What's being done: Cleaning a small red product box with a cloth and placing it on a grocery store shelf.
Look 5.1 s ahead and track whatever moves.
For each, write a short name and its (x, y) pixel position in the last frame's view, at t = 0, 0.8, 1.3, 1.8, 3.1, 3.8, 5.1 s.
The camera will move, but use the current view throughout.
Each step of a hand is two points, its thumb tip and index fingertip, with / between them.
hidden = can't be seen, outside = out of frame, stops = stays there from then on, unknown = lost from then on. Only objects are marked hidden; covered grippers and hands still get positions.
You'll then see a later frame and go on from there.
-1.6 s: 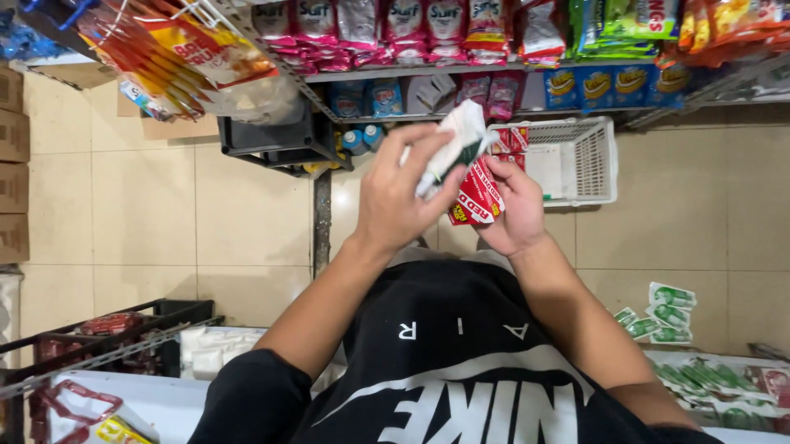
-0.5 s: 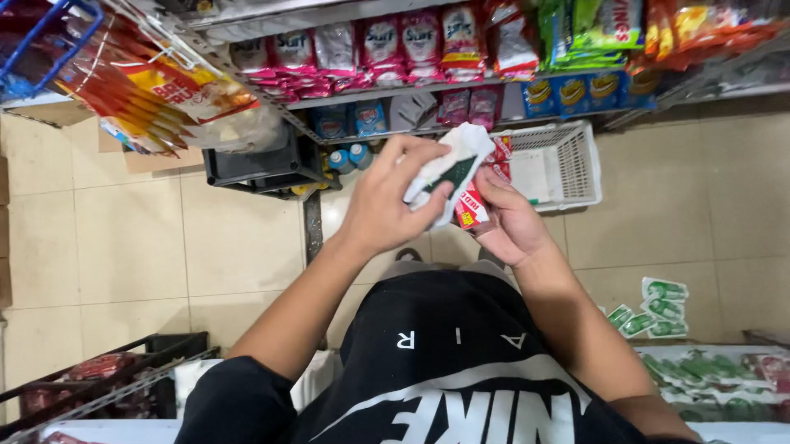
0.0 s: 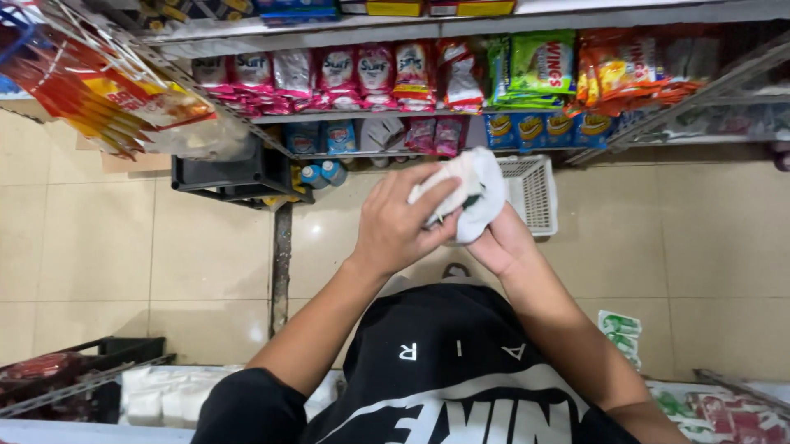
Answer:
white cloth with dark green patch: (467, 195) (508, 196) (409, 197) (366, 185) (556, 232) (750, 187) hidden
small red dye wax box: hidden hidden (436, 230) (391, 225) (594, 157) (741, 121) outside
left hand: (456, 208)/(459, 179) (494, 217)/(504, 191) (406, 212)/(408, 183) (358, 205)/(358, 172) (562, 195)/(576, 173) (750, 173)/(753, 90) unknown
right hand: (489, 184)/(467, 183) (514, 181)/(490, 180) (444, 175)/(431, 162) (406, 157)/(389, 143) (595, 219)/(612, 190) (763, 103)/(765, 53) outside

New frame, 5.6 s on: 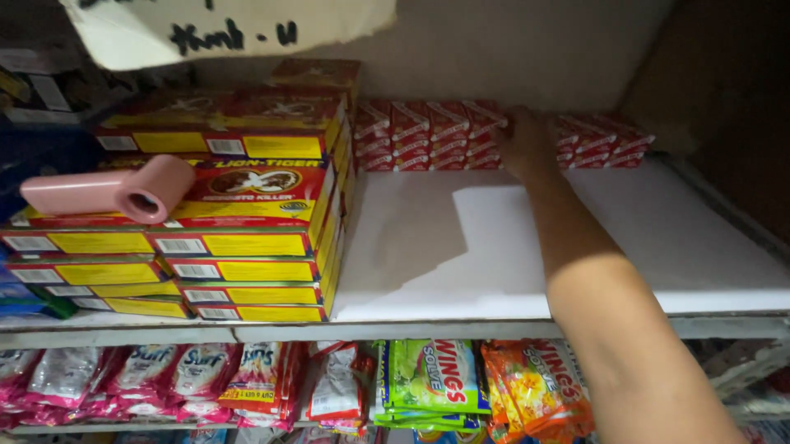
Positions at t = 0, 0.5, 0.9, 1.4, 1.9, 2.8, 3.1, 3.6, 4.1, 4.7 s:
right hand: (495, 131)/(506, 117) (525, 210)/(529, 211) outside outside outside outside outside outside outside outside

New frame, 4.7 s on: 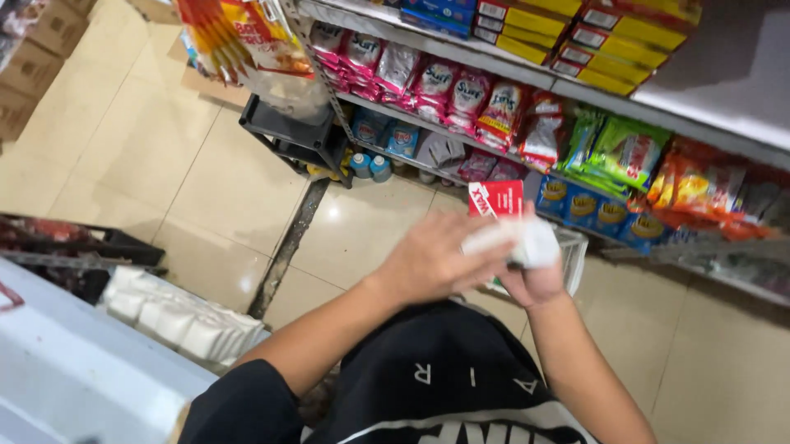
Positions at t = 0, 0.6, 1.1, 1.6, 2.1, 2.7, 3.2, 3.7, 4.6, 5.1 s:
white cloth with dark green patch: (516, 242) (517, 263) (427, 248) (379, 243) (392, 271) (485, 258) (551, 276) (589, 306) (599, 335) (574, 314)
small red dye wax box: (496, 205) (492, 245) (363, 205) (274, 184) (286, 211) (468, 200) (609, 233) (699, 287) (691, 304) (714, 298)
left hand: (499, 256)/(511, 236) (506, 280)/(512, 256) (419, 265)/(426, 241) (366, 257)/(375, 230) (377, 285)/(390, 258) (464, 273)/(481, 248) (532, 292)/(547, 265) (565, 317)/(583, 300) (570, 343)/(593, 330) (541, 317)/(561, 302)
right hand: (542, 208)/(504, 207) (525, 215)/(488, 220) (461, 202)/(427, 201) (423, 225)/(397, 217) (426, 244)/(400, 230) (516, 233)/(481, 219) (569, 265)/(540, 254) (600, 274)/(566, 263) (593, 269)/(543, 257) (608, 262)/(562, 241)

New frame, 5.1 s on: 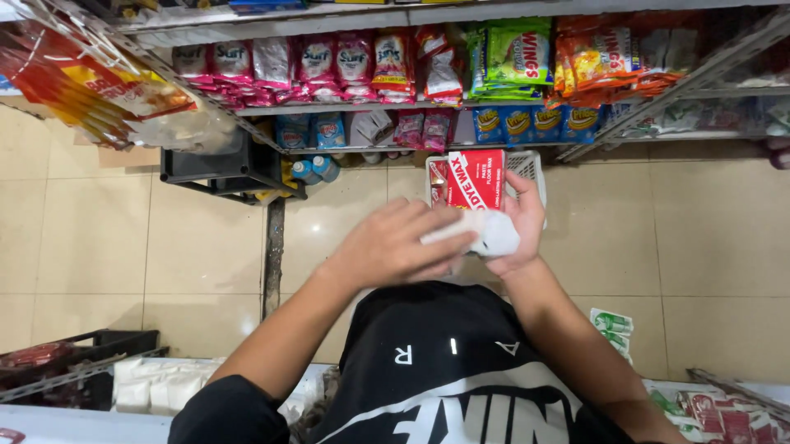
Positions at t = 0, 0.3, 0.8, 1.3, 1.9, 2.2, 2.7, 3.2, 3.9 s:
white cloth with dark green patch: (481, 233) (425, 163) (435, 188) (459, 218) (505, 271) (521, 195) (590, 224) (567, 223) (446, 200)
small red dye wax box: (476, 183) (454, 199) (448, 226) (456, 243) (477, 211) (496, 241) (537, 182) (539, 184) (446, 182)
left hand: (455, 247)/(467, 227) (420, 192)/(428, 164) (432, 220)/(442, 190) (443, 242)/(458, 214) (482, 281)/(502, 270) (501, 206)/(518, 180) (564, 247)/(574, 214) (557, 247)/(568, 217) (445, 226)/(433, 190)
right hand: (515, 172)/(469, 168) (489, 173)/(444, 172) (476, 191)/(453, 181) (472, 184)/(450, 168) (502, 191)/(479, 172) (530, 201)/(506, 181) (560, 198)/(539, 184) (585, 178)/(547, 162) (489, 175)/(454, 153)

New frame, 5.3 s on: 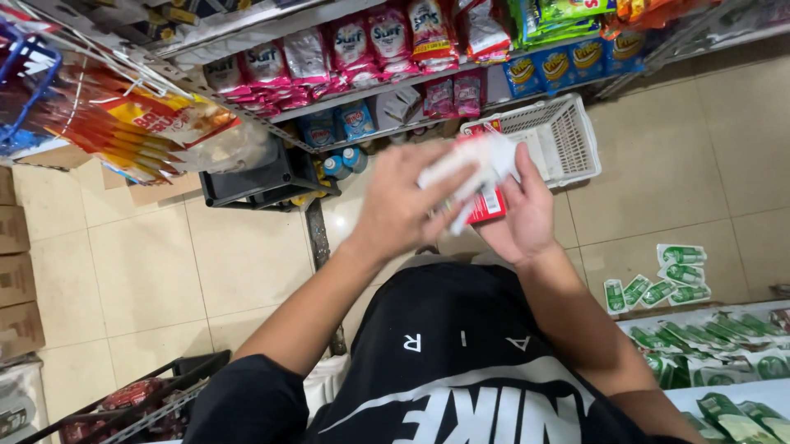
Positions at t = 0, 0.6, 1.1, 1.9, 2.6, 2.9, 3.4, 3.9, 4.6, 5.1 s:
white cloth with dark green patch: (472, 170) (580, 199) (656, 184) (561, 142) (472, 153) (487, 173) (505, 191) (542, 182) (585, 157) (601, 158)
small red dye wax box: (484, 195) (538, 155) (595, 142) (561, 196) (490, 192) (471, 149) (481, 154) (519, 141) (546, 152) (563, 160)
left hand: (468, 201)/(478, 168) (560, 223)/(577, 192) (625, 209)/(646, 178) (553, 178)/(563, 137) (476, 187)/(476, 150) (475, 201)/(481, 169) (489, 215)/(498, 183) (519, 203)/(531, 166) (564, 182)/(575, 149) (582, 180)/(591, 146)
right hand: (529, 153)/(474, 143) (593, 130)/(541, 129) (636, 116)/(585, 116) (588, 140)/(544, 128) (503, 142)/(489, 125) (498, 138)/(485, 125) (511, 141)/(494, 132) (513, 199)/(560, 107) (559, 215)/(595, 126) (568, 231)/(589, 138)

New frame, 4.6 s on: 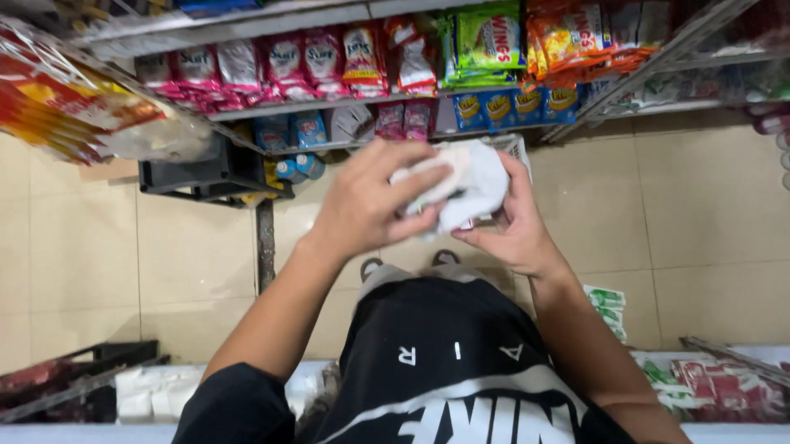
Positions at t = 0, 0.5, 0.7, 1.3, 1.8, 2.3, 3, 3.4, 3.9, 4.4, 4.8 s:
white cloth with dark green patch: (459, 185) (474, 188) (490, 230) (436, 220) (371, 199) (394, 202) (340, 110) (440, 175) (507, 158) (550, 200) (513, 170)
small red dye wax box: (440, 174) (461, 181) (469, 184) (427, 179) (426, 194) (417, 165) (425, 162) (440, 144) (504, 185) (500, 158) (486, 146)
left hand: (440, 209)/(450, 177) (457, 207)/(464, 176) (468, 248)/(475, 218) (417, 232)/(420, 203) (359, 200)/(362, 172) (383, 227)/(394, 203) (350, 145)/(347, 118) (429, 200)/(442, 173) (493, 190)/(508, 160) (527, 220)/(544, 198) (497, 210)/(508, 178)
right hand: (450, 237)/(485, 151) (462, 252)/(486, 161) (477, 229)/(496, 147) (429, 231)/(448, 149) (429, 175)/(423, 138) (448, 153)/(416, 170) (446, 136)/(430, 143) (470, 147)/(453, 146) (522, 147)/(505, 147) (535, 135)/(498, 148) (520, 140)/(491, 146)

